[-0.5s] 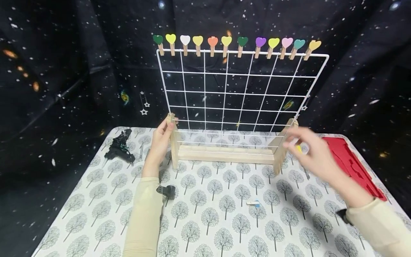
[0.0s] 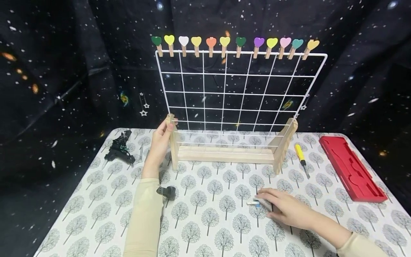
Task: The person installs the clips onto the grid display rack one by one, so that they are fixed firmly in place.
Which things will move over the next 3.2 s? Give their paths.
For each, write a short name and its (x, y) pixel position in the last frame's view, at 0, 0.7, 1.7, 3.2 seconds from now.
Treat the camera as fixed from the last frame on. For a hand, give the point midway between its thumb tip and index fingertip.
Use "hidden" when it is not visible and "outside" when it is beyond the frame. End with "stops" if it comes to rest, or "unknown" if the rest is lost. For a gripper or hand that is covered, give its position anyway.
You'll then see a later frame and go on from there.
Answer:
wooden clip with blue heart: (254, 203) (254, 203) (270, 179) (325, 50)
right hand: (256, 201) (251, 203) (268, 176) (326, 44)

